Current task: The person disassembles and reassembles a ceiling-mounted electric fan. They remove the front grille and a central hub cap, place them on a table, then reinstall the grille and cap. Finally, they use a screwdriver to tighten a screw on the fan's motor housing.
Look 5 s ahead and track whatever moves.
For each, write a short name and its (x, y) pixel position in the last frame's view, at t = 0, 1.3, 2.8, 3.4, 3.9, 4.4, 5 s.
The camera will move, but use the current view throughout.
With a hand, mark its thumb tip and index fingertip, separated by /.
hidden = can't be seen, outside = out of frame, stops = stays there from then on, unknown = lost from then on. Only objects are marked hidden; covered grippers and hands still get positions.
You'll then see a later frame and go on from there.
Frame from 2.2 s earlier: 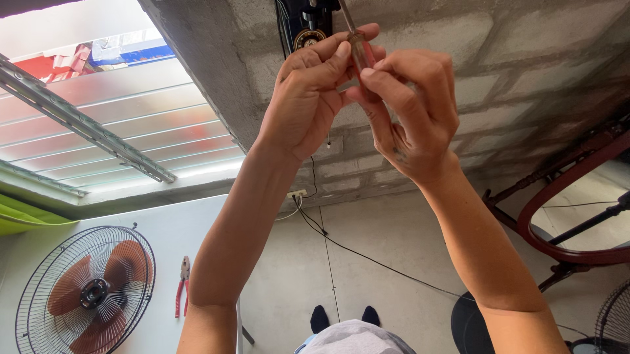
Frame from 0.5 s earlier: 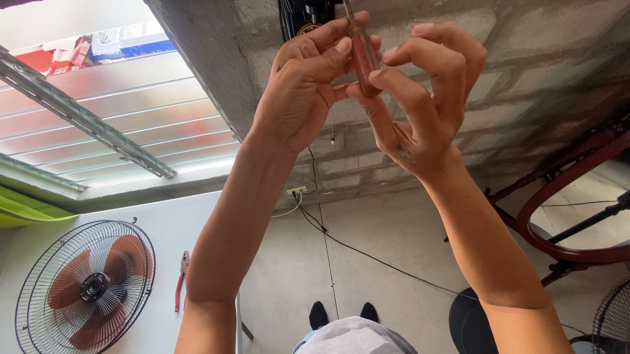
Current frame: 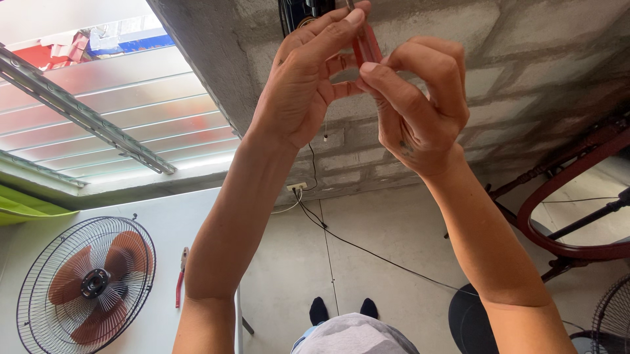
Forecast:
right hand: (355, 78)/(360, 74) (341, 102)/(380, 62) (360, 87)/(367, 81) (346, 75)/(366, 67) (360, 69)/(354, 64) (358, 73)/(349, 68) (335, 113)/(377, 64)

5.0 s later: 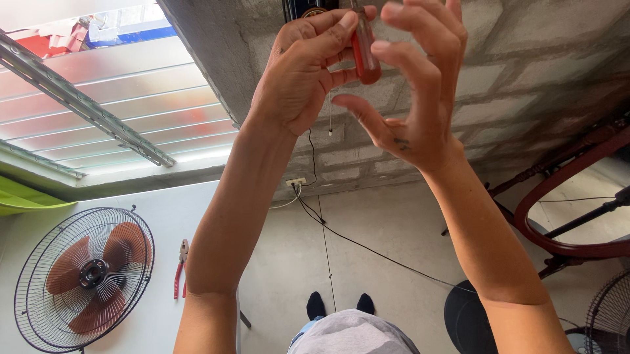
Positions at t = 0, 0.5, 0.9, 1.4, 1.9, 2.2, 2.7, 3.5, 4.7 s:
red-handled screwdriver: (363, 43) (362, 36) (358, 35) (358, 37) (359, 40) (357, 35) (358, 37) (360, 38) (354, 31)
left hand: (346, 16)/(373, 18) (343, 18)/(373, 11) (351, 5)/(363, 27) (344, 7)/(370, 13) (342, 14)/(367, 23) (334, 8)/(361, 13) (343, 5)/(352, 36) (338, 11)/(368, 15) outside/(365, 13)
right hand: (337, 108)/(380, 59) (348, 75)/(358, 69) (360, 69)/(345, 69) (347, 86)/(352, 71) (343, 80)/(361, 62) (344, 72)/(347, 68) (362, 62)/(340, 66) (339, 82)/(367, 52) (346, 75)/(355, 54)

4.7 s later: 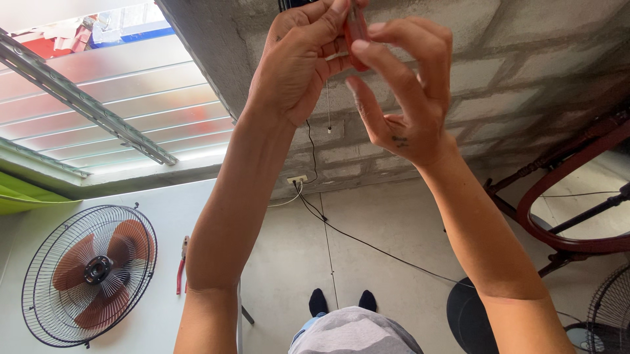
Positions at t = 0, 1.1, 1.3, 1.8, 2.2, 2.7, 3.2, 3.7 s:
left hand: outside/(367, 12) outside/(359, 28) (341, 3)/(360, 25) (341, 4)/(364, 14) (339, 0)/(361, 18) outside/(352, 29) (341, 5)/(352, 34) (338, 5)/(354, 19)
right hand: (348, 75)/(357, 53) (364, 59)/(343, 54) (348, 77)/(340, 58) (334, 98)/(372, 45) (351, 56)/(355, 47) (356, 54)/(340, 48) (336, 81)/(354, 49) (347, 53)/(364, 48)

